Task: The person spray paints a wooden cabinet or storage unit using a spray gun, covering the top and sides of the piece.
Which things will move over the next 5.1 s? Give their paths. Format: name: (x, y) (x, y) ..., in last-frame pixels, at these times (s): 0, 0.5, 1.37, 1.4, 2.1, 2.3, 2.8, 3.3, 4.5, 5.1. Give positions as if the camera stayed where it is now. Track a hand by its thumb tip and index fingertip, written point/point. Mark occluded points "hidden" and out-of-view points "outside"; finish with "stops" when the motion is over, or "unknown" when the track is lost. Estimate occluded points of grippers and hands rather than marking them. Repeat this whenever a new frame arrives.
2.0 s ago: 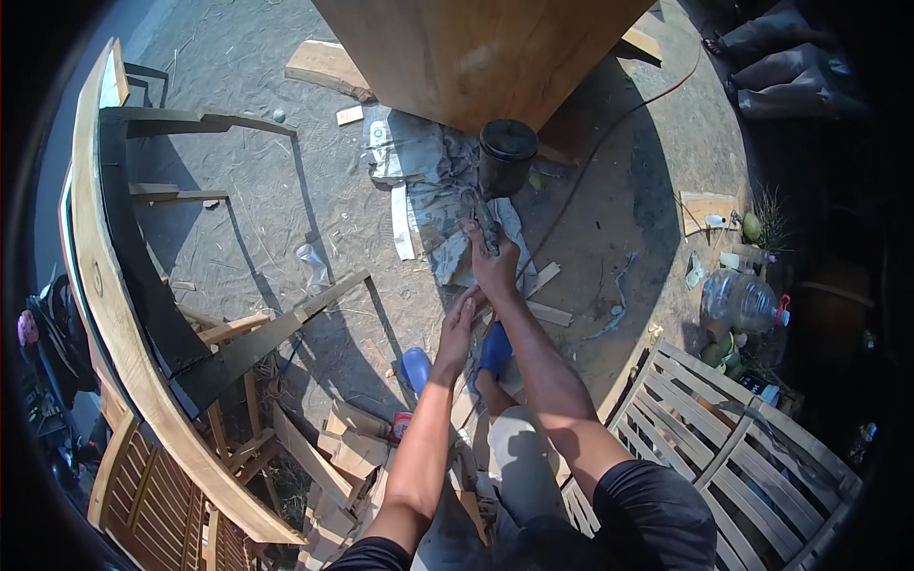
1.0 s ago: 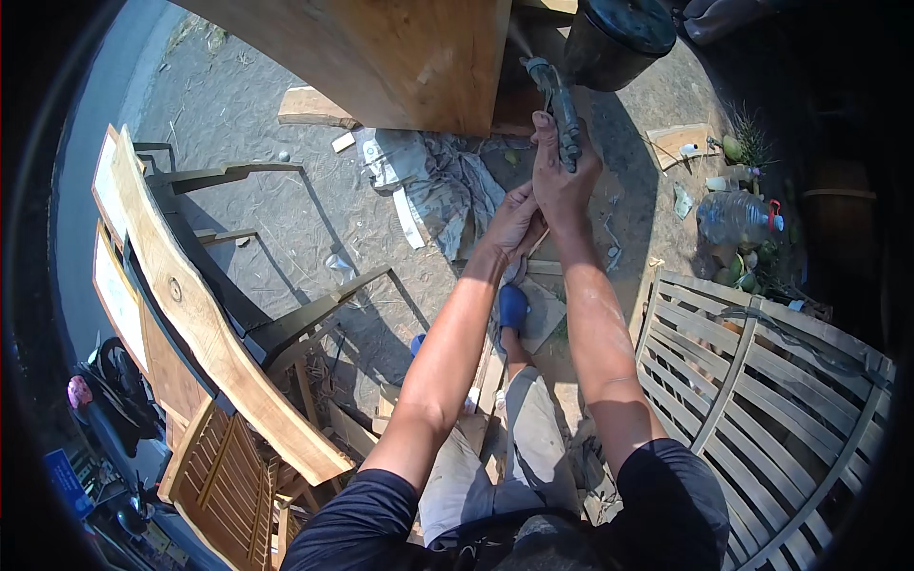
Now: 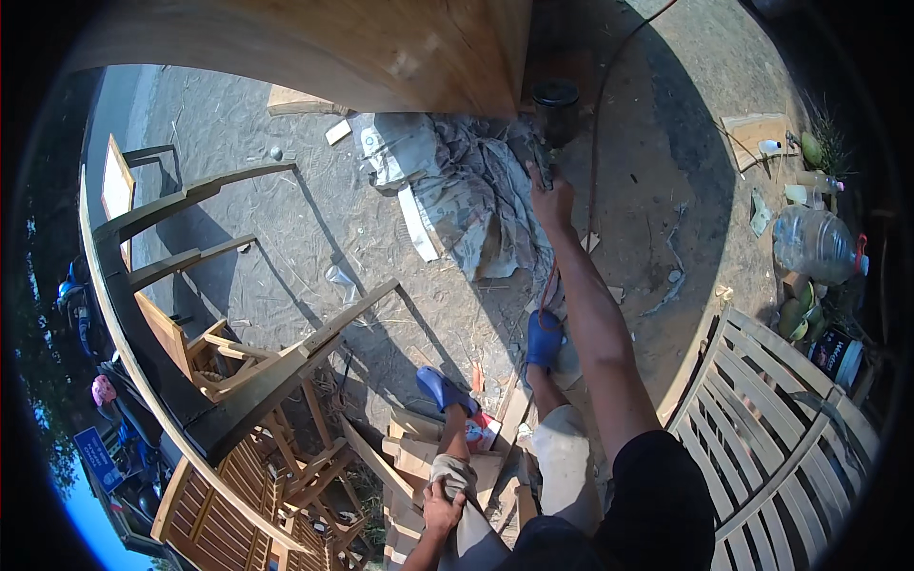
spray gun with dark paint cup and air hose: (546, 136) (544, 125) hidden hidden hidden (259, 539) (376, 506) (312, 551) outside outside
left hand: (465, 494)/(440, 476) (451, 489)/(431, 469) (454, 492)/(433, 465) (454, 492)/(434, 465) (448, 496)/(433, 469) (445, 497)/(442, 475) (388, 513)/(397, 512) (383, 530)/(396, 532) outside outside

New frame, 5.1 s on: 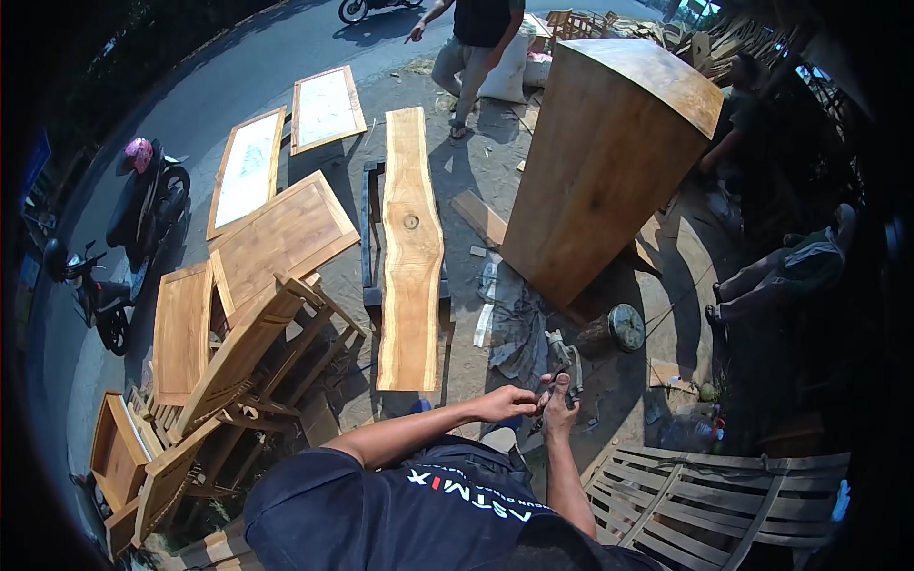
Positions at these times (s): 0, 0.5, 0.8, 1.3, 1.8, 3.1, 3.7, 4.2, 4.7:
spray gun with dark paint cup and air hose: (583, 347) (585, 352) (580, 347) (571, 348) (568, 358) (570, 375) (578, 387) (574, 385) (572, 380)
left hand: (535, 409)/(537, 406) (502, 412)/(507, 404) (495, 409)/(500, 399) (448, 423)/(454, 411) (414, 430)/(421, 427) (437, 427)/(437, 428) (450, 426)/(448, 425) (450, 421)/(448, 418) (471, 420)/(467, 419)
right hand: (563, 373)/(545, 381) (573, 373)/(557, 381) (566, 366)/(550, 375) (557, 368)/(545, 375) (553, 378)/(537, 388) (549, 389)/(538, 394) (554, 397)/(538, 402) (549, 398)/(536, 401) (543, 395)/(532, 400)

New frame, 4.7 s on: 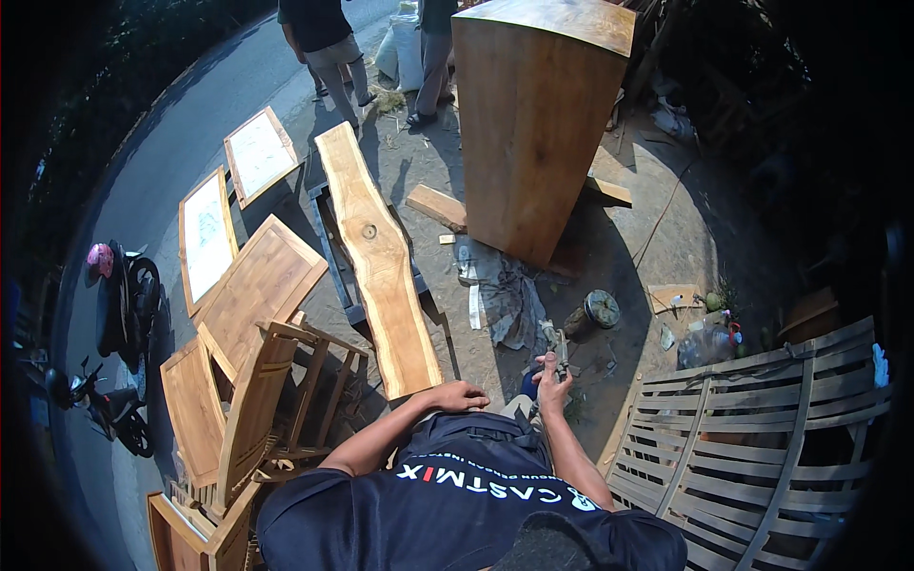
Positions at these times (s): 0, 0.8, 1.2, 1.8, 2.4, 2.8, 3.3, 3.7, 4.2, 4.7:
spray gun with dark paint cup and air hose: (571, 331) (569, 326) (570, 316) (575, 308) (582, 297) (582, 298) (588, 281) (588, 165) (566, 85) (539, 169)
left hand: (488, 401)/(485, 402) (521, 385)/(528, 376) (525, 381)/(533, 377) (537, 377)/(543, 376) (542, 368)/(549, 366) (543, 369)/(549, 368) (548, 353)/(556, 354) (525, 316)/(525, 301) (479, 421)/(482, 411) (460, 471)/(460, 469)
right hand: (548, 354)/(539, 363) (544, 348)/(535, 354) (545, 340)/(535, 347) (559, 331)/(548, 330) (567, 319)/(555, 319) (568, 321)/(558, 318) (568, 304)/(557, 319) (565, 186)/(565, 195) (544, 96)/(551, 116) (525, 181)/(528, 194)

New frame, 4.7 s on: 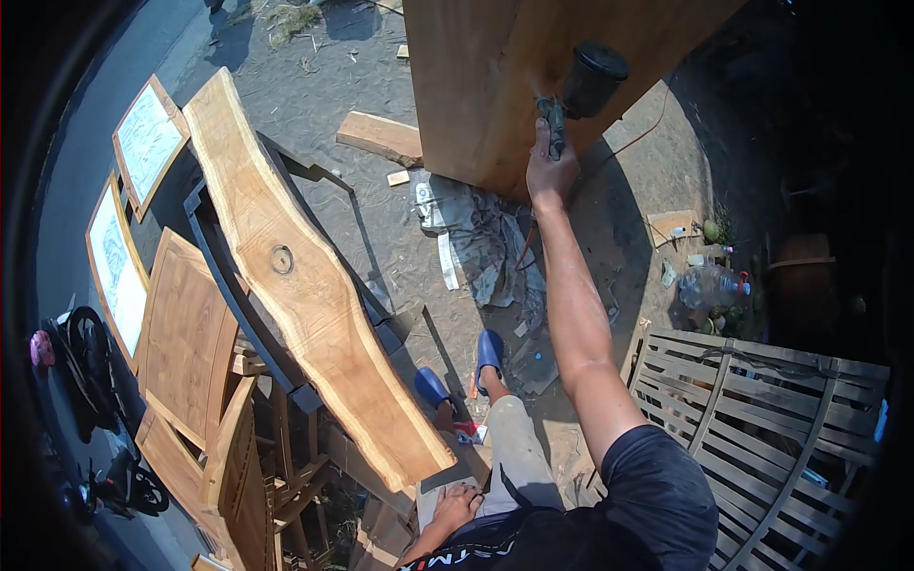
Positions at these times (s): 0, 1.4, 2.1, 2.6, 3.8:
spray gun with dark paint cup and air hose: (566, 106) (500, 195) (577, 78) hidden (507, 170)
left hand: (481, 501)/(478, 493) (477, 505)/(469, 494) (459, 503)/(441, 481) (447, 487)/(432, 474) (470, 500)/(448, 485)
right hand: (543, 125)/(544, 143) (492, 210)/(497, 213) (551, 101)/(558, 124) outside (491, 184)/(497, 192)

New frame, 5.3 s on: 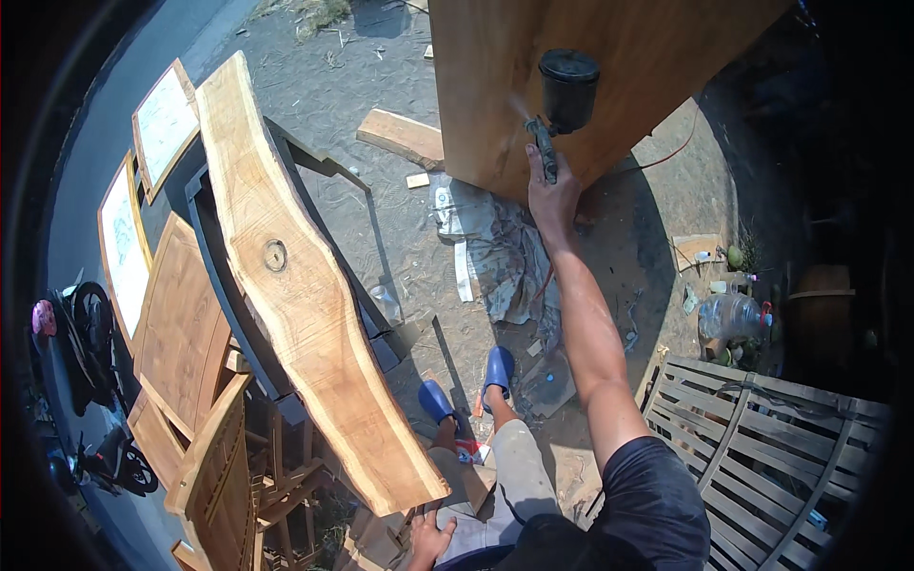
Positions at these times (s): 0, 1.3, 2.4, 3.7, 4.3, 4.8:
spray gun with dark paint cup and air hose: (551, 123) outside (495, 201) outside hidden (527, 14)
left hand: (457, 522)/(439, 504) (442, 503)/(427, 494) (440, 520)/(421, 514) (416, 499)/(400, 485) (417, 494)/(400, 479) (422, 503)/(415, 500)
right hand: (530, 150)/(541, 168) (557, 15)/(568, 44) (480, 212)/(489, 213) outside/(533, 28) unknown

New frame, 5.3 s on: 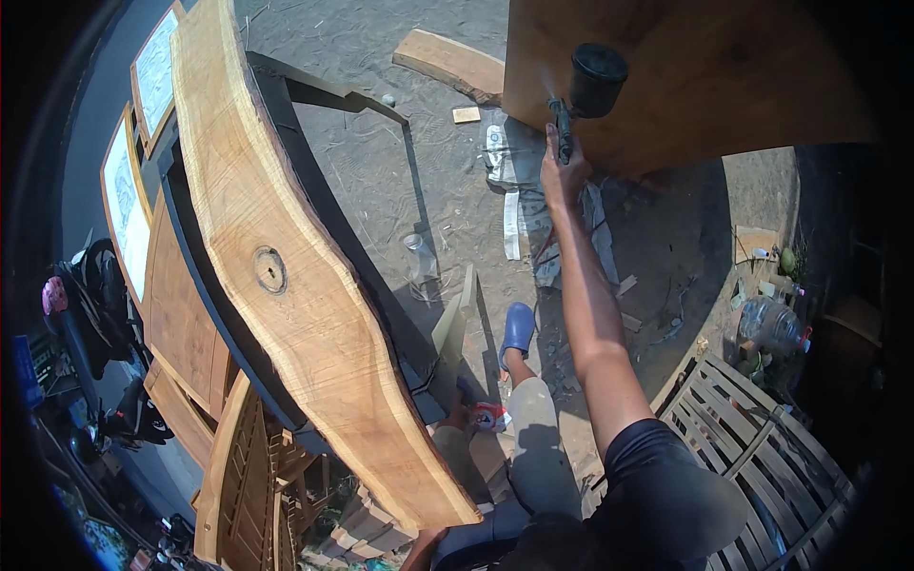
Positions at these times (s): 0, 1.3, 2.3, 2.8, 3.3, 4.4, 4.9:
spray gun with dark paint cup and air hose: (574, 107) (570, 100) hidden hidden (576, 69) (527, 120) (562, 38)
left hand: (454, 506)/(443, 491) (443, 485)/(430, 472) (434, 463)/(422, 444) (432, 469)/(425, 454) (441, 498)/(437, 486) (449, 495)/(440, 486) (438, 494)/(431, 481)

